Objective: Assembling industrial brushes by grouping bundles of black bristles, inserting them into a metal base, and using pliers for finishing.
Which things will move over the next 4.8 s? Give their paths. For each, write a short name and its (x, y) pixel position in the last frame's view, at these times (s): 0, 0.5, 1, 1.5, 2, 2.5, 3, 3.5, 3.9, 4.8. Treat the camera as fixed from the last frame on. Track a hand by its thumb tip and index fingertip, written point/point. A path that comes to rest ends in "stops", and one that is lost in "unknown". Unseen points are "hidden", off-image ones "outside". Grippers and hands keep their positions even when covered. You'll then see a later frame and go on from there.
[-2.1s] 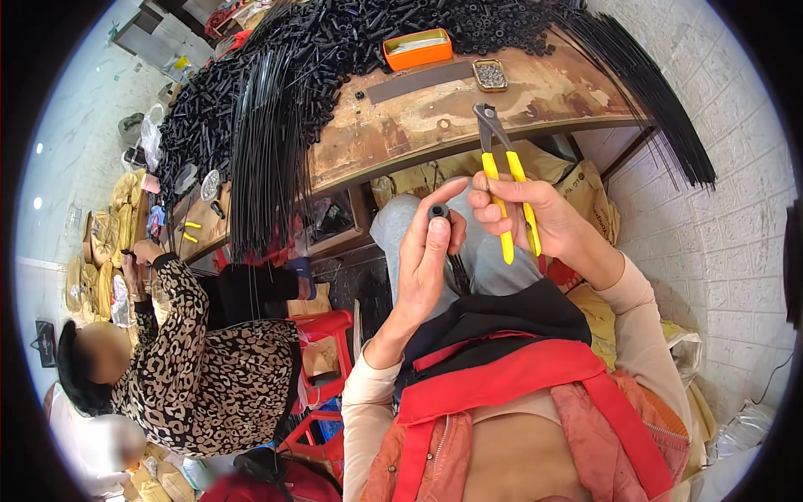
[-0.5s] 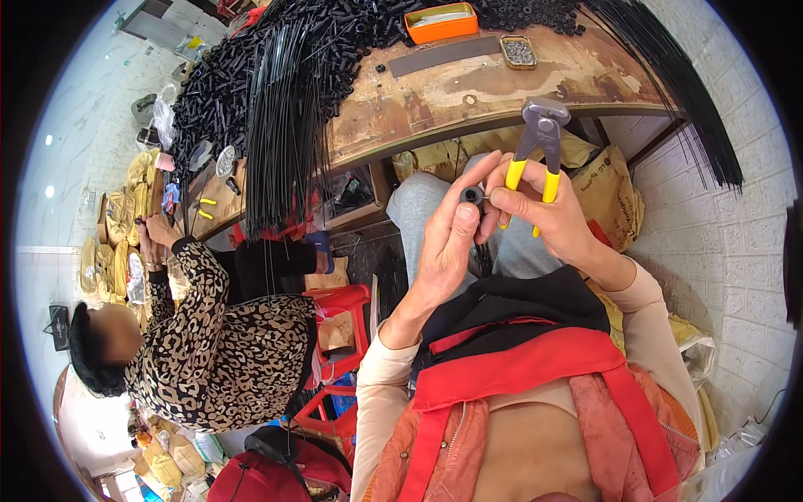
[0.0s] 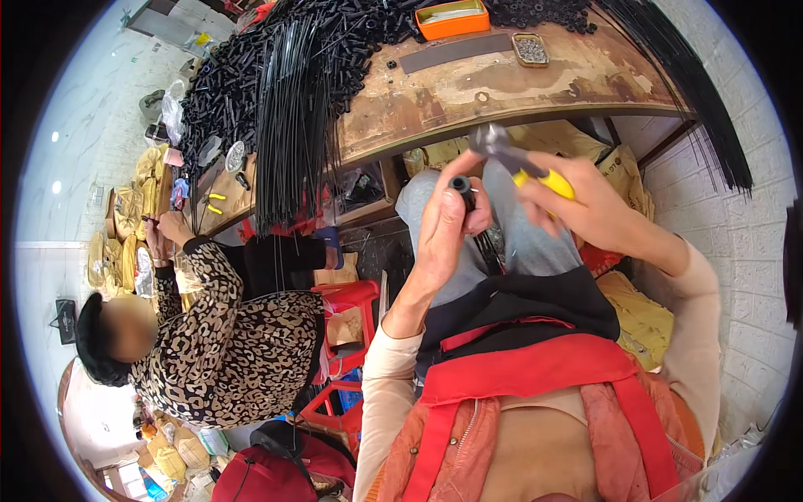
yellow-handled pliers: (522, 164) (554, 217) (549, 233) (586, 115) (617, 80) stops
black rod assembly with tubular plastic base: (463, 192) (486, 197) (479, 210) (480, 246) hidden hidden hidden hidden hidden hidden
bundle of thin black rods: hidden hidden hidden hidden hidden hidden (672, 34) (660, 11) outside (395, 55)
left hand: (450, 192)/(479, 147) (478, 199)/(504, 205) (472, 216)/(499, 215) (211, 136)/(280, 92) (385, 207)/(402, 216) (415, 252)/(413, 247) (403, 259)/(402, 251) (400, 264)/(396, 253) (402, 266)/(399, 256) (423, 158)/(474, 179)
right hand: (524, 194)/(535, 189) (560, 234)/(537, 214) (554, 250)/(562, 257) (580, 131)/(583, 124) (650, 74)/(650, 64) (671, 77)/(675, 79) (671, 31)/(677, 38) (659, 18)/(659, 25) outside (494, 65)/(448, 103)

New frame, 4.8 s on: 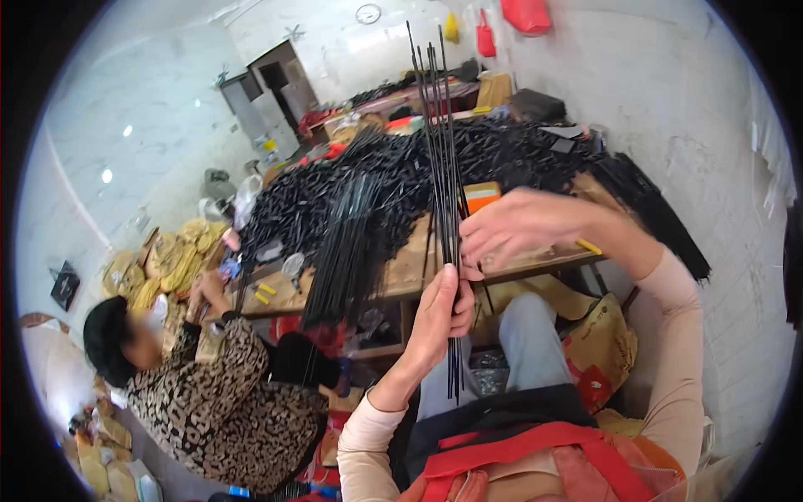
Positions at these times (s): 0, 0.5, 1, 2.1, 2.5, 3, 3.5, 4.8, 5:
bundle of thin black rods: (447, 213) (450, 276) (467, 275) (475, 271) (472, 270) (461, 260) (474, 257) (472, 222) (475, 218)
left hand: (451, 266)/(475, 282) (433, 280)/(472, 275) (468, 284)/(485, 273) (463, 270)/(487, 267) (474, 265)/(486, 259) (465, 256)/(480, 255) (472, 261)/(491, 261) (469, 246)/(473, 234) (480, 247)/(482, 227)
right hand: (484, 219)/(466, 241) (449, 225)/(435, 257) (570, 164)/(562, 187) (503, 137)/(500, 153) (476, 186)/(485, 198) (459, 196)/(440, 201) (462, 217)/(445, 219) (484, 273)/(478, 266) (495, 232)/(497, 231)

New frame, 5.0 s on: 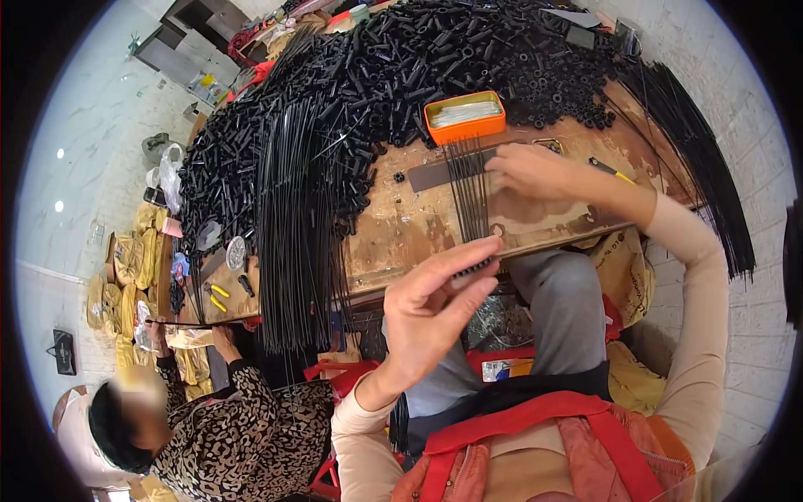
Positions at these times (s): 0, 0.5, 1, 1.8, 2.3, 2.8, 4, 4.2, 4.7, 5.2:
bundle of thin black rods: (473, 223) (468, 228) (469, 238) (472, 260) (473, 262) (472, 266) (473, 242) (470, 228) (473, 225) (480, 250)
thin silver wire: hidden hidden (485, 171) (485, 224) (467, 226) (458, 226) (460, 215) (461, 229) (488, 284) (497, 361)
left hand: (485, 285)/(490, 248) (501, 300)/(505, 248) (474, 249)/(472, 217) (466, 235)/(471, 214) (462, 234)/(468, 213) (464, 236)/(470, 215) (477, 273)/(469, 224) (493, 273)/(496, 224) (483, 265)/(496, 215) (464, 258)/(495, 220)
right hand: (496, 182)/(499, 178) (469, 107)/(468, 109) (518, 181)/(498, 166) (550, 232)/(494, 214) (546, 244)/(487, 220) (547, 247)/(485, 220) (538, 155)/(511, 131) (511, 155)/(507, 148) (471, 110)/(470, 107) (481, 129)/(474, 125)

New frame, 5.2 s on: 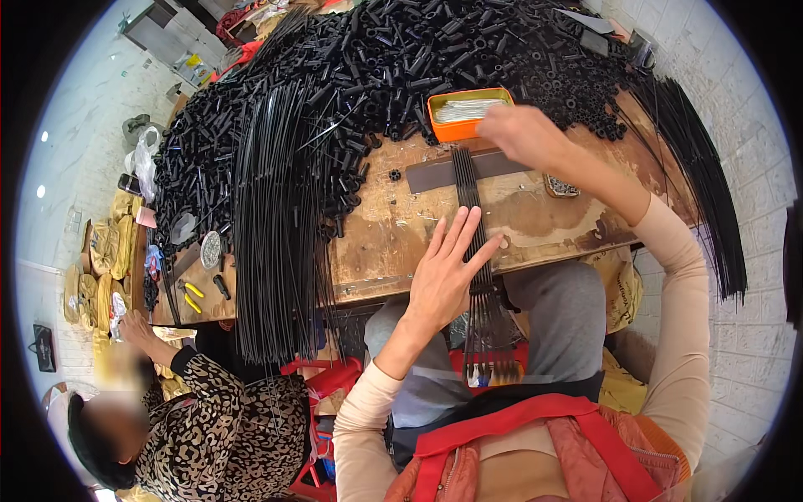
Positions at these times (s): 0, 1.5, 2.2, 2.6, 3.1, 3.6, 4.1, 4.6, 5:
thin silver wire: (494, 383) (482, 404) (465, 403) (463, 404) (467, 400) (470, 397) (475, 395) (496, 394) (517, 385)
thin silver wire: hidden (472, 149) (465, 147) (462, 148) (462, 148) (461, 149) (460, 148) stops
right hand: (491, 130)/(482, 125) (502, 156)/(482, 144) (492, 158)/(473, 146) (492, 158)/(478, 149) (488, 156)/(470, 144) (478, 152)/(482, 147) (483, 151)/(480, 146) (483, 147)/(476, 143) (475, 149)/(470, 143)

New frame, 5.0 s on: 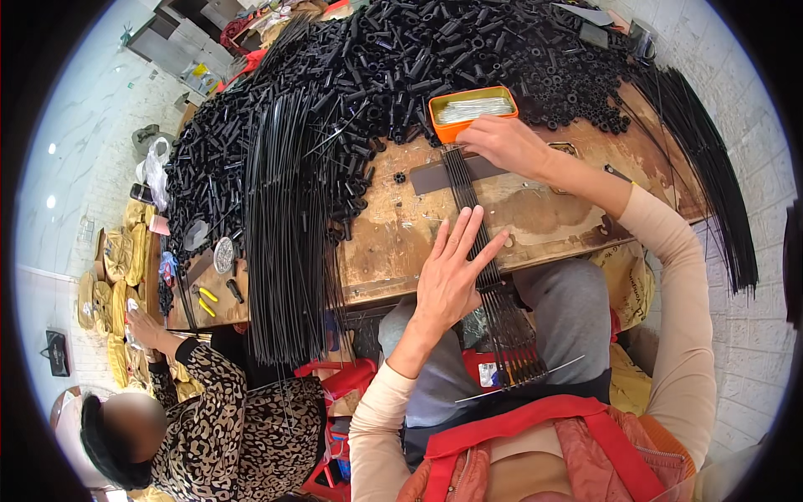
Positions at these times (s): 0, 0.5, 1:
thin silver wire: (522, 383) (551, 359) (548, 367)

